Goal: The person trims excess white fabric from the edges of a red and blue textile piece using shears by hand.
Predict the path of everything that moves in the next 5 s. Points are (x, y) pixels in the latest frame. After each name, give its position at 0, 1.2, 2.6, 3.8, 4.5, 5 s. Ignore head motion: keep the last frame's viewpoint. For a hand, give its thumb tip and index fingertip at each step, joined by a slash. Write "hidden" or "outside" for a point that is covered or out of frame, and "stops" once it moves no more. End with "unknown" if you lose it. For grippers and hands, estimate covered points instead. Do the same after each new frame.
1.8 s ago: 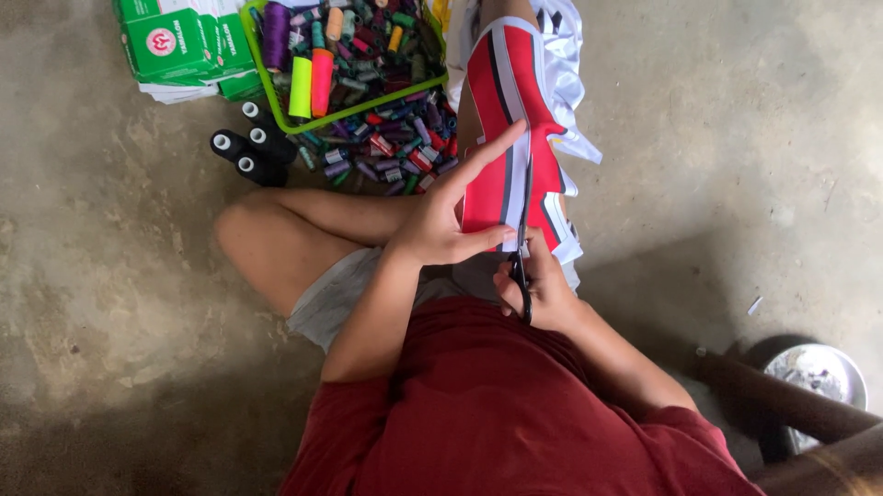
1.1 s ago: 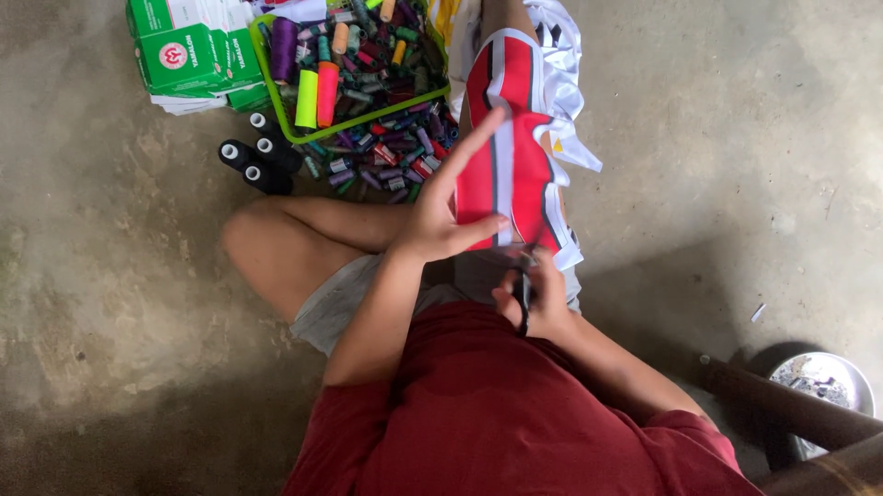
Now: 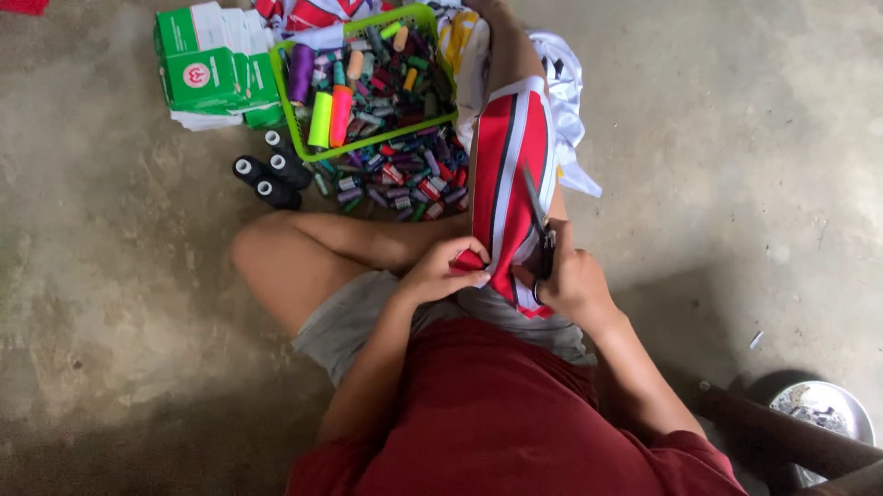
black tailor's shears: (541, 231) (551, 295) (604, 194) (574, 223) (544, 243) (542, 242)
red striped fabric piece with white edges: (510, 186) (516, 278) (527, 151) (521, 142) stops
left hand: (487, 278)/(492, 261) (511, 315)/(528, 302) (509, 200)/(530, 191) (527, 174)/(540, 145) (517, 142)/(534, 115) (524, 143)/(536, 122)
right hand: (515, 274)/(548, 231) (554, 346)/(534, 296) (566, 231)/(585, 185) (557, 274)/(565, 198) (543, 299)/(525, 224) (543, 299)/(524, 222)

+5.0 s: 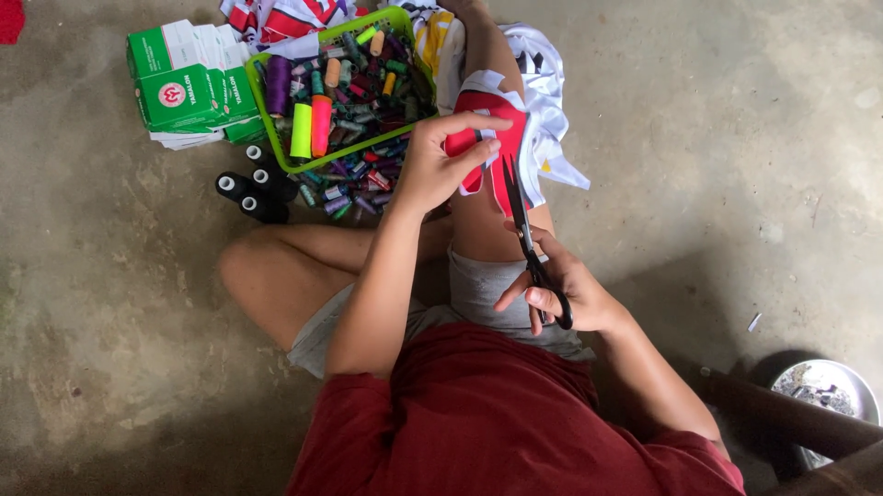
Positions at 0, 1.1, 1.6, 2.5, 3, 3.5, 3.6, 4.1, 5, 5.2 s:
black tailor's shears: (526, 240) (515, 244) (510, 244) (619, 265) (745, 92) (575, 199) (583, 192) (582, 254) outside (602, 115)
red striped fabric piece with white edges: (494, 142) (494, 141) (493, 146) (524, 329) (519, 136) (497, 172) (495, 193) (508, 231) (546, 49) (527, 112)
left hand: (500, 142)/(511, 121) (506, 169)/(518, 131) (482, 135)/(500, 124) (511, 308)/(526, 287) (539, 185)/(560, 111) (495, 238)/(529, 226) (499, 243)/(531, 228) (494, 302)/(526, 294) (543, 103)/(559, 17) (513, 193)/(529, 135)
right hand: (529, 297)/(507, 221) (510, 300)/(496, 230) (527, 301)/(493, 238) (563, 350)/(582, 259) (619, 146)/(727, 56) (522, 255)/(573, 170) (519, 248)/(575, 160) (559, 329)/(553, 245) (660, 71)/outside (574, 172)/(578, 112)

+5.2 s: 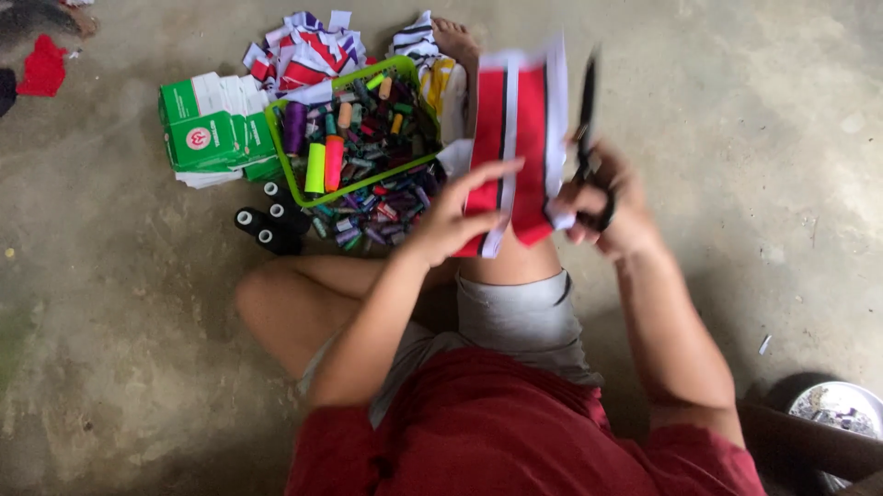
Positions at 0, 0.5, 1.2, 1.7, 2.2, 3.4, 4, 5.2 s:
black tailor's shears: (585, 145) (573, 195) (623, 243) (740, 30) (584, 212) (528, 51) (542, 214) (505, 266)
red striped fabric piece with white edges: (517, 145) (494, 186) (507, 330) (499, 71) (490, 193) (493, 183) (487, 169) (494, 170)
left hand: (508, 218)/(520, 165) (502, 233)/(510, 193) (498, 342)/(523, 267) (509, 134)/(509, 51) (491, 241)/(500, 208) (498, 233)/(510, 210) (493, 214)/(501, 190) (503, 230)/(505, 172)
right hand: (563, 197)/(564, 143) (518, 234)/(565, 179) (594, 335)/(589, 239) (647, 88)/outside (557, 249)/(573, 205) (511, 71)/(533, 31) (540, 244)/(534, 201) (497, 312)/(494, 258)

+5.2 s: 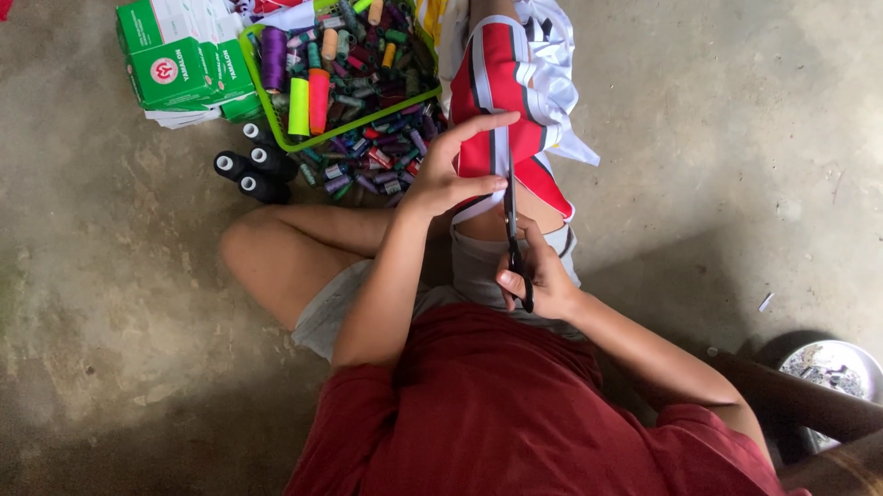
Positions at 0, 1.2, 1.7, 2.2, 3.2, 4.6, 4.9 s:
left hand: (512, 188)/(517, 120) (517, 196)/(518, 114) (516, 197)/(517, 115) (508, 192)/(514, 113) (513, 200)/(519, 116) (512, 214)/(521, 124) (513, 214)/(520, 125)

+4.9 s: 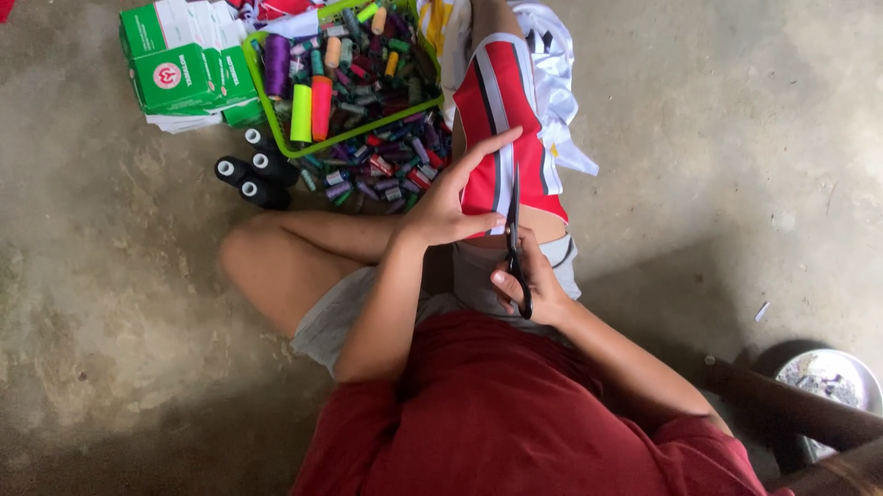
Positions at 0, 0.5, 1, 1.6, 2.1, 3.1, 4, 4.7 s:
black tailor's shears: (513, 237) (513, 233) (511, 232) (510, 232) (509, 234) (506, 237) (502, 239) (519, 269)
red striped fabric piece with white edges: (504, 138) (502, 139) (499, 138) (500, 136) (499, 125) stops
left hand: (512, 217)/(519, 129) (507, 217)/(516, 128) (504, 217)/(514, 127) (508, 217)/(516, 128) (498, 173)/(503, 133) (484, 164)/(462, 99) (482, 174)/(473, 158) (482, 165)/(468, 154)
right hand: (496, 271)/(497, 230) (494, 271)/(496, 232) (491, 270)/(493, 232) (491, 269)/(493, 231) (491, 274)/(493, 234) (489, 276)/(490, 232) (500, 278)/(484, 240) (494, 306)/(500, 253)

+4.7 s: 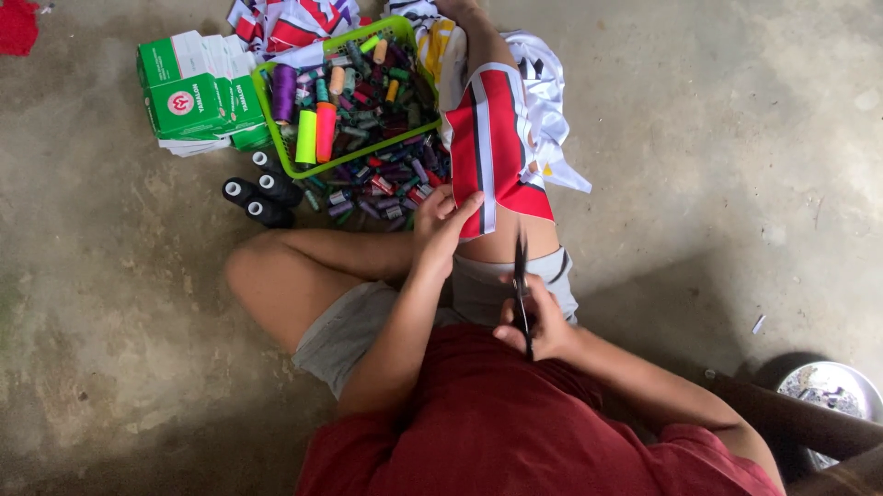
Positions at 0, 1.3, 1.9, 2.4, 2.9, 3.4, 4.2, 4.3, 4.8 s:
black tailor's shears: (520, 292) (593, 177) (608, 197) (560, 221) (545, 222) (596, 144) (650, 86) (645, 96) (593, 152)
red striped fabric piece with white edges: (493, 152) (494, 161) (495, 167) (494, 163) (494, 156) (502, 173) (507, 169) (506, 168) (507, 143)
left hand: (482, 192)/(469, 182) (501, 197)/(513, 189) (508, 209)/(511, 181) (508, 211)/(511, 176) (507, 211)/(513, 178) (506, 216)/(514, 184) (513, 218)/(527, 170) (512, 214)/(527, 164) (522, 183)/(528, 136)
right hand: (497, 329)/(502, 277) (552, 223)/(578, 176) (581, 240)/(593, 198) (545, 265)/(543, 207) (516, 259)/(530, 209) (573, 198)/(574, 136) (616, 155)/(622, 67) (613, 164)/(619, 78) (564, 210)/(573, 136)

